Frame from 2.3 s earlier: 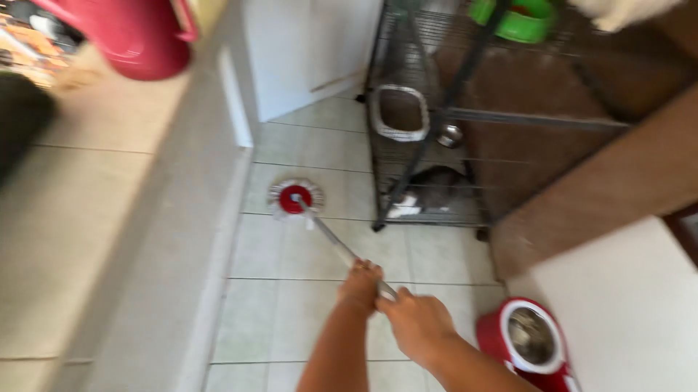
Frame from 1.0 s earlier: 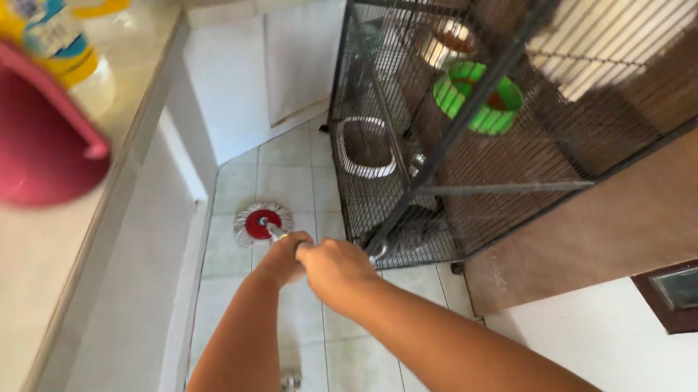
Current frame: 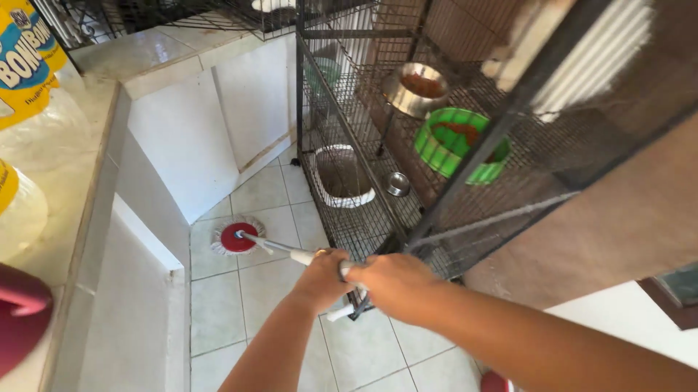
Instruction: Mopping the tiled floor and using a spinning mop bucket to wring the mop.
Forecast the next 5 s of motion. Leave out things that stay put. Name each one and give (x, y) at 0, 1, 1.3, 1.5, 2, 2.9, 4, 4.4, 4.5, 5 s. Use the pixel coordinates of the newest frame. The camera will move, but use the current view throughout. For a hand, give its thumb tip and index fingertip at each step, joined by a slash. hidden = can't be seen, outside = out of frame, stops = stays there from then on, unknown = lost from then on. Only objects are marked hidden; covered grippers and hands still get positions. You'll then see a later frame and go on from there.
spin mop with red head and grey handle: (278, 248) (321, 242) (320, 231) (318, 237) (328, 391) outside outside outside outside outside
left hand: (348, 284)/(347, 270) (368, 293)/(369, 282) (363, 284)/(366, 269) (369, 299)/(371, 283) outside outside outside outside outside outside
right hand: (372, 289)/(356, 281) (390, 315)/(377, 298) (377, 301)/(366, 261) (399, 323)/(373, 287) outside outside outside outside outside outside

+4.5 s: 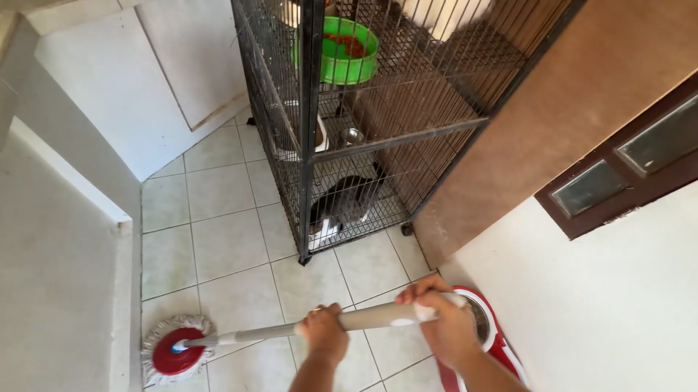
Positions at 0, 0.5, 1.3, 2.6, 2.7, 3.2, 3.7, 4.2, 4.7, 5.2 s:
spin mop with red head and grey handle: (264, 333) (443, 306) (354, 311) (493, 360) (514, 366) (457, 367) outside outside outside outside
left hand: (334, 327)/(342, 316) (537, 339)/(551, 333) (432, 323)/(434, 312) (562, 365)/(570, 354) (569, 365)/(577, 358) (514, 363)/(515, 351) (329, 377)/(331, 366) (370, 365)/(374, 352) (532, 378)/(543, 355) outside/(431, 380)
right hand: (423, 305)/(421, 298) outside (547, 304)/(544, 298) outside outside outside (459, 383)/outside (514, 366)/(505, 375) outside (601, 387)/outside

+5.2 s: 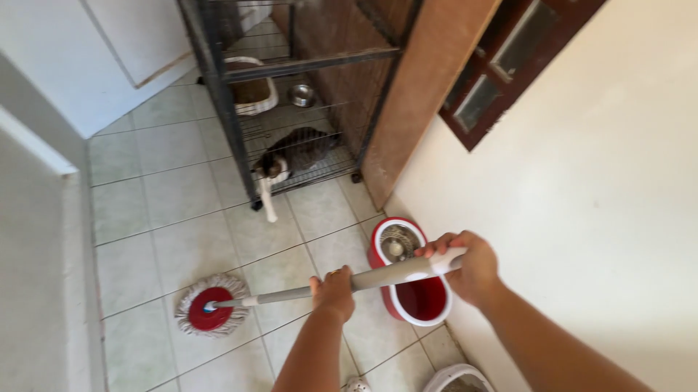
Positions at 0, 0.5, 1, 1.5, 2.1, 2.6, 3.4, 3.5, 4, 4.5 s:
spin mop with red head and grey handle: (281, 296) (181, 327) (318, 294) (398, 283) (237, 293) (215, 288) (441, 310) (431, 314) (261, 349) (208, 373)
left hand: (342, 296)/(351, 279) (268, 307)/(265, 294) (394, 285)/(397, 271) (457, 284)/(461, 274) (300, 290)/(307, 276) (283, 281)/(288, 268) (495, 309)/(495, 299) (486, 311)/(486, 300) (335, 323)/(336, 305) (292, 347)/(296, 328)
right hand: (454, 242)/(447, 247) (338, 242)/(331, 249) (510, 227)/(504, 232) (624, 226)/(613, 228) (398, 239)/(386, 245) (371, 228)/(362, 232) (697, 292)/(689, 290) (676, 289)/(672, 288) (450, 277)/(442, 281) (396, 315)/(386, 322)

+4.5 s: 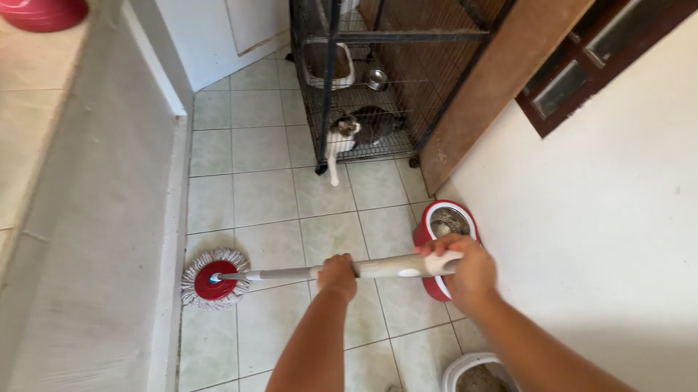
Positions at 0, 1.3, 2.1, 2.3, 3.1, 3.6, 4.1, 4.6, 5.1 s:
spin mop with red head and grey handle: (284, 273) (395, 270) (300, 266) (362, 277) (497, 307) (326, 297) (333, 307) (571, 374) (616, 382)
left hand: (345, 280)/(349, 267) (453, 281)/(458, 266) (349, 271)/(358, 261) (417, 284)/(425, 277) (553, 326)/(560, 316) (385, 304)/(390, 291) (394, 317)/(399, 305) outside outside
right hand: (453, 245)/(444, 248) (615, 236)/(612, 234) (467, 222)/(461, 224) (564, 257)/(558, 258) outside (516, 267)/(511, 269) (535, 291)/(527, 292) outside outside

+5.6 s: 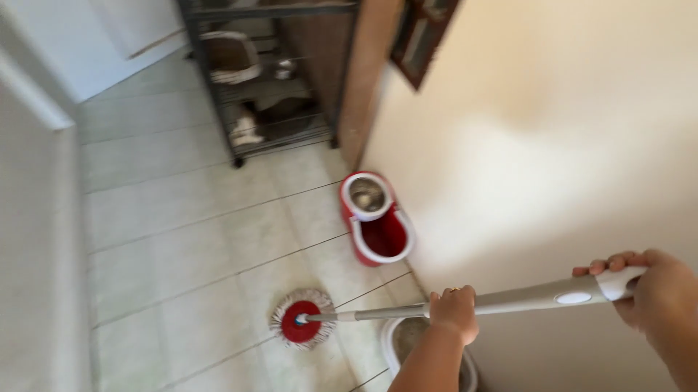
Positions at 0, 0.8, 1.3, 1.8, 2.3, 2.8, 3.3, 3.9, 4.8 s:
spin mop with red head and grey handle: (384, 314) outside (422, 379) outside outside outside outside outside outside
left hand: (463, 318)/(468, 304) (326, 377)/(330, 361) (511, 386)/(513, 365) outside outside outside outside outside outside
right hand: (633, 256)/(625, 255) (440, 334)/(429, 344) outside outside outside outside outside outside outside

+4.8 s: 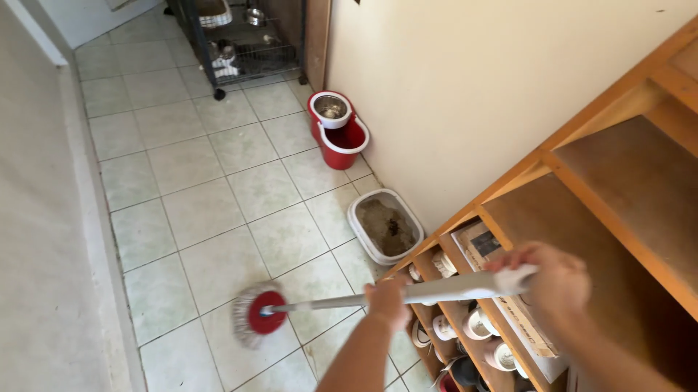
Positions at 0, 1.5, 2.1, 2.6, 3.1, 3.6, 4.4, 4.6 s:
spin mop with red head and grey handle: (335, 303) outside outside outside outside outside outside outside
left hand: (395, 308)/(408, 285) (334, 377)/(345, 359) outside outside outside outside outside outside
right hand: (532, 255)/(514, 267) (450, 342)/(440, 360) outside outside outside outside outside outside

